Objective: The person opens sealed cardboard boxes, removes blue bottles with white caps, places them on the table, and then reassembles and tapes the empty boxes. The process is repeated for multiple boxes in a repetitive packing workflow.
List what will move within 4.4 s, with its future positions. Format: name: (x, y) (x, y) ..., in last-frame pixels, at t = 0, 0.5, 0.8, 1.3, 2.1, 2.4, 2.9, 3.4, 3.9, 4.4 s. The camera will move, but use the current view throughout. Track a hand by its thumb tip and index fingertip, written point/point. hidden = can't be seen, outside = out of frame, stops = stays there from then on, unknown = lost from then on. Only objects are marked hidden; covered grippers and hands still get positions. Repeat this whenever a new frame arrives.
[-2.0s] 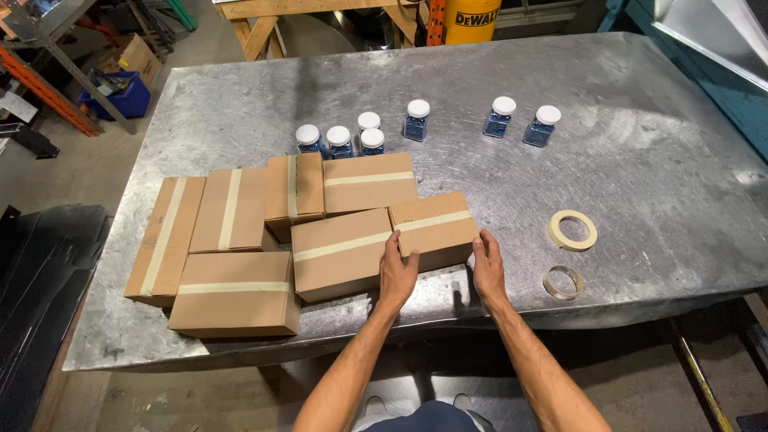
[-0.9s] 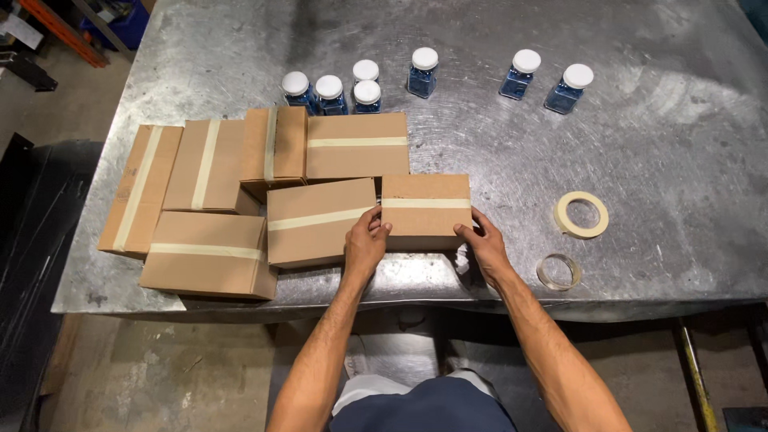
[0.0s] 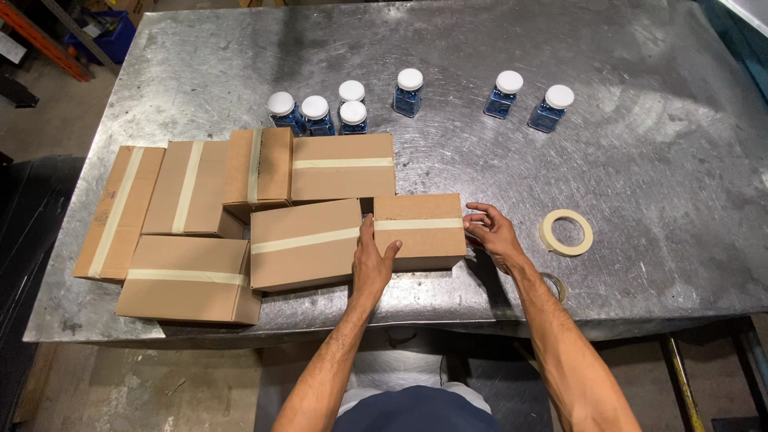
strip of masking tape: (418, 223) (418, 223) (418, 223) (418, 223) (419, 225) (419, 225) (422, 224) (427, 220) (406, 206) (377, 196)
left hand: (398, 243)/(370, 214) (397, 242)/(370, 214) (397, 242)/(370, 214) (397, 242)/(370, 214) (399, 243)/(370, 217) (401, 241)/(371, 215) (401, 244)/(366, 229) (405, 243)/(376, 236) (411, 243)/(381, 242) (413, 241)/(387, 243)
right hand: (463, 224)/(469, 203) (470, 221)/(473, 209) (471, 230)/(473, 212) (463, 232)/(469, 216) (463, 228)/(472, 216) (466, 226)/(474, 215) (467, 226)/(473, 210) (467, 212)/(470, 191) (420, 186)/(421, 161) (401, 170)/(407, 143)

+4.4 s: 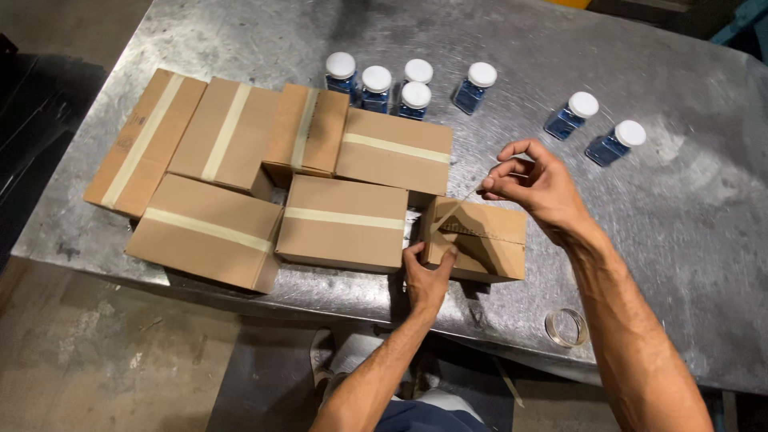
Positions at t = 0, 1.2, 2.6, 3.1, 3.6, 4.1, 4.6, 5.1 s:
strip of masking tape: (457, 206) (352, 157) (478, 354) (488, 369) (505, 372) (500, 370) (491, 362) (507, 356)
left hand: (455, 251)/(423, 245) (458, 253)/(426, 245) (471, 361)/(472, 355) (474, 405)/(471, 378) (495, 413)/(492, 392) (496, 397)/(483, 384) (462, 383)/(454, 361) (412, 307)/(409, 319)
right hand: (486, 183)/(498, 154) (401, 152)/(413, 128) (493, 348)/(487, 322) (501, 340)/(502, 329) (509, 336)/(497, 307) (507, 340)/(508, 311) (507, 342)/(511, 315) (525, 281)/(528, 270)

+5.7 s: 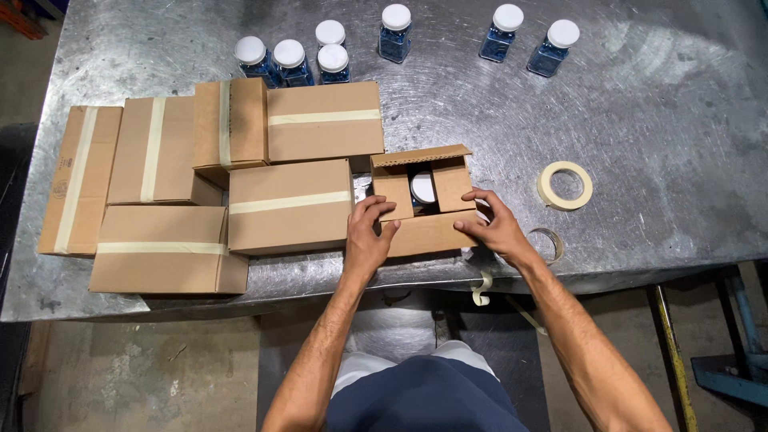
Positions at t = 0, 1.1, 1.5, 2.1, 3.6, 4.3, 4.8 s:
small cardboard box: (424, 202) (423, 193) (424, 194) (424, 190) (424, 190) (420, 187) (439, 193)
blue bottle with white cap: (422, 190) (422, 190) (422, 190) (422, 190) (529, 80) stops
left hand: (397, 224)/(394, 207) (357, 202)/(358, 184) (393, 209)/(376, 174) (392, 225)/(382, 151) (390, 231)/(379, 146) (392, 226)/(378, 146) (373, 173)/(353, 158)
right hand: (457, 226)/(467, 198) (501, 195)/(498, 187) (470, 178)/(463, 152) (467, 181)/(460, 145) (536, 90)/(535, 52) (477, 162)/(488, 135) (499, 182)/(497, 184)

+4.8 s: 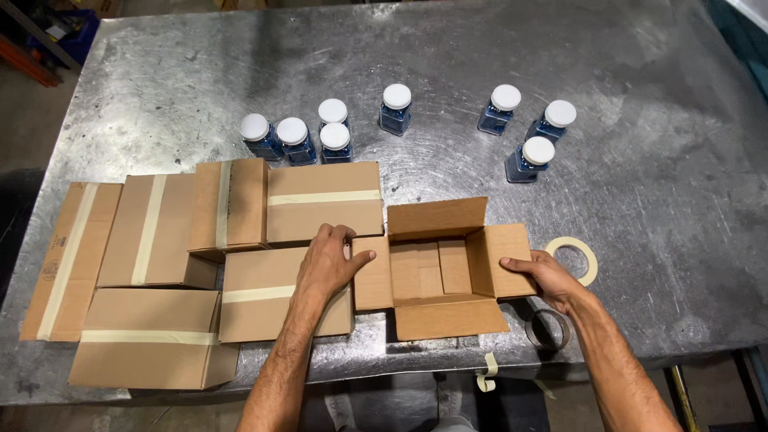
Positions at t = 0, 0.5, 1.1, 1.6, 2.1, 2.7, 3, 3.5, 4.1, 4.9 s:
small cardboard box: (440, 268) (453, 260) (456, 267) (458, 270) (452, 264) (461, 275) (466, 272) (474, 264) (475, 264) (447, 268)
strip of masking tape: hidden hidden hidden hidden (453, 254) (472, 273) (488, 273) (503, 260) (497, 261) (434, 262)
left hand: (373, 257)/(352, 238) (388, 264)/(388, 253) (384, 327)/(403, 294) (413, 266)/(398, 260) (399, 316)/(398, 274) (437, 312)/(407, 278) (453, 312)/(430, 274) (475, 297)/(457, 255) (450, 273)/(450, 269) (398, 261)/(402, 264)
right hand: (502, 262)/(500, 260) (514, 257)/(515, 250) (527, 318)/(506, 283) (514, 254)/(507, 254) (510, 304)/(501, 263) (523, 279)/(514, 258) (516, 269)/(514, 253) (537, 251)/(521, 252) (533, 253)/(522, 257) (466, 273)/(467, 255)

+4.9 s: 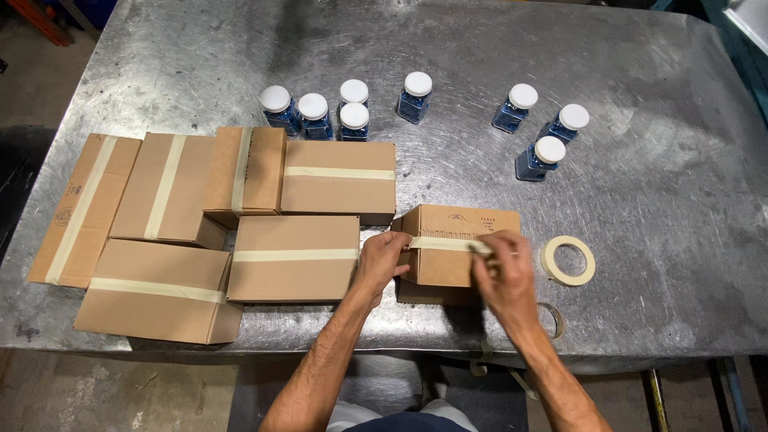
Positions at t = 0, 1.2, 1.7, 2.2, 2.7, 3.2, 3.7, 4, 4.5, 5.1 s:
strip of masking tape: (446, 244) (497, 235) (529, 232) (554, 235) (550, 238) (573, 256) (593, 252) (582, 242) (575, 281) (542, 324)
left hand: (412, 239)/(414, 243) (444, 247)/(439, 217) (444, 247)/(427, 215) (437, 246)/(425, 214) (445, 253)/(436, 223) (445, 251)/(434, 221) (446, 248)/(436, 223) (444, 252)/(431, 225) (453, 307)/(449, 309) (529, 323)/(528, 281)
right hand: (475, 257)/(479, 240) (520, 236)/(522, 237) (566, 235)/(569, 237) (596, 232)/(590, 232) (585, 226)/(584, 223) (603, 254)/(602, 253) (595, 246)/(596, 241) (574, 268)/(575, 248) (573, 288)/(568, 282) (538, 334)/(536, 324)

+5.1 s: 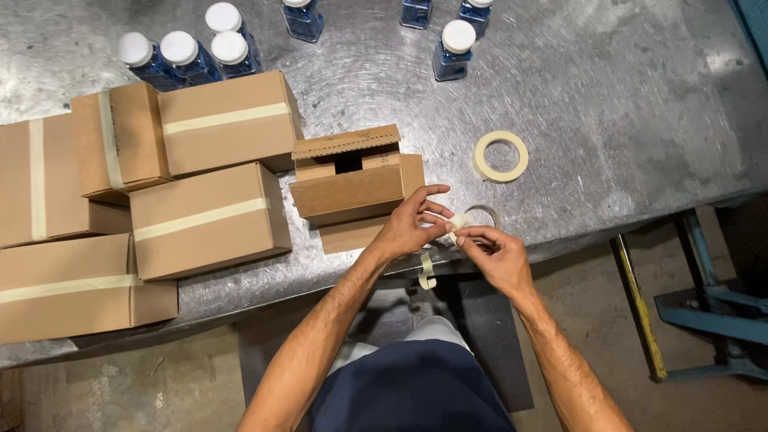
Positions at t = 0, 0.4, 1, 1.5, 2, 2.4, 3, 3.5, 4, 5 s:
small cardboard box: (352, 182) (352, 182) (352, 182) (352, 182) (352, 182) (352, 182) (352, 182) (348, 188) (350, 195) (372, 147)
strip of masking tape: (455, 228) (446, 243) (458, 275) (446, 283) (444, 277) (442, 264) (440, 272) stops
left hand: (449, 229)/(446, 188) (447, 227)/(448, 219) (453, 240)/(456, 234) (442, 240)/(442, 239) (439, 246)/(430, 237) (436, 240)/(431, 235) (441, 233)/(437, 236) (289, 178)/(293, 177) (346, 201)/(299, 165) (314, 227)/(337, 200)
right hand: (459, 238)/(458, 230) (457, 275)/(456, 266) (464, 312)/(466, 303) (453, 319)/(455, 313) (444, 306)/(453, 302) (433, 287)/(443, 286) (425, 323)/(427, 318) (403, 165)/(411, 156) (352, 198)/(392, 154) (438, 188)/(437, 157)

